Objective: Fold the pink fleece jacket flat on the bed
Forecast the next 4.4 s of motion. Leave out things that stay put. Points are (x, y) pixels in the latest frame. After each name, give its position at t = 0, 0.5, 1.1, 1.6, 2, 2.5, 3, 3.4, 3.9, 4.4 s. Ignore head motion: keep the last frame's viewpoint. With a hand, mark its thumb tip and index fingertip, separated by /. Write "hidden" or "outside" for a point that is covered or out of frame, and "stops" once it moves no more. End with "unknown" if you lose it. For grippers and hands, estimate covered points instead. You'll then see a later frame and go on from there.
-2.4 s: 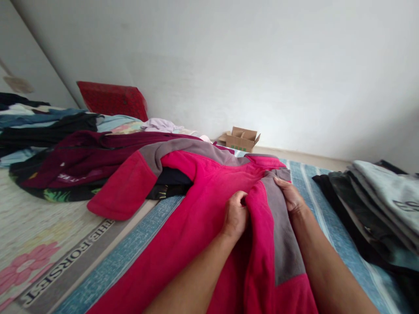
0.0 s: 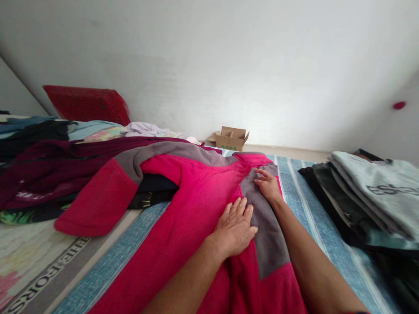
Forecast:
pink fleece jacket with grey panels: (205, 218) (205, 220) (205, 223) (200, 240) stops
left hand: (257, 227)/(253, 206) (249, 231)/(251, 207) (249, 230)/(252, 206) (250, 227)/(253, 206) (251, 225)/(253, 206) (250, 223)/(253, 209) (255, 221)/(251, 203) (259, 222)/(251, 202) (265, 213)/(253, 197) (270, 215)/(257, 195)
right hand: (255, 180)/(253, 171) (252, 181)/(245, 177) (256, 180)/(251, 176) (255, 245)/(250, 244) outside outside outside/(245, 272) outside/(242, 268) outside/(235, 275) outside/(230, 286)

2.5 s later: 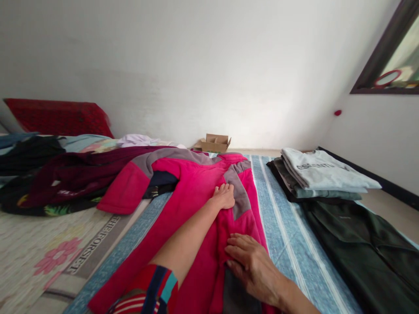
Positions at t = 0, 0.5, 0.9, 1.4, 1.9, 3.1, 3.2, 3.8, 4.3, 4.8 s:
left hand: (230, 199)/(232, 191) (233, 198)/(231, 188) (236, 197)/(231, 187) (239, 191)/(232, 183) (243, 193)/(235, 182) unknown
right hand: (230, 261)/(223, 263) (225, 236)/(225, 216) (220, 246)/(224, 219) (219, 247)/(220, 223) (220, 247)/(217, 227) (219, 246)/(217, 225) (219, 246)/(217, 225) (218, 244)/(216, 223) (217, 245)/(216, 222) (216, 247)/(214, 220)

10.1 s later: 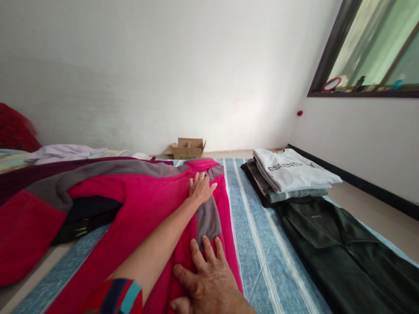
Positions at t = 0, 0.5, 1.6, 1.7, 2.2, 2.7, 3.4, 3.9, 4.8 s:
left hand: (216, 184)/(209, 180) (218, 216)/(211, 202) (216, 215)/(202, 198) (214, 215)/(196, 200) unknown

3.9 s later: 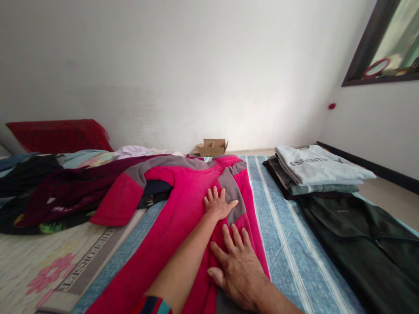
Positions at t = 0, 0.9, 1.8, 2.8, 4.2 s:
right hand: (208, 271)/(210, 243) (209, 271)/(210, 241) (209, 275)/(211, 247) (215, 277)/(215, 252) (217, 279)/(218, 254)

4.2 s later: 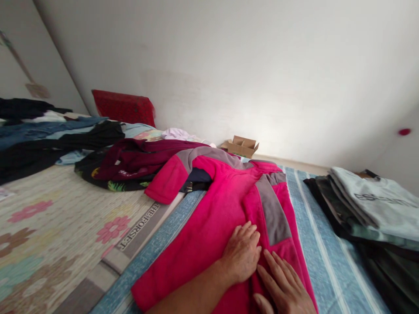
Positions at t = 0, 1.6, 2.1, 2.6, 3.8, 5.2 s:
pink fleece jacket with grey panels: (224, 223) (224, 223) (230, 213) stops
left hand: (261, 247)/(262, 237) (232, 199)/(237, 193) (228, 198)/(236, 192) (229, 198)/(235, 191) (239, 203)/(238, 193) (239, 203)/(238, 193)
right hand: (255, 293)/(257, 266) (248, 192)/(243, 194) (245, 195)/(244, 200) (244, 196)/(242, 198) (247, 195)/(247, 198) (246, 185)/(247, 189)

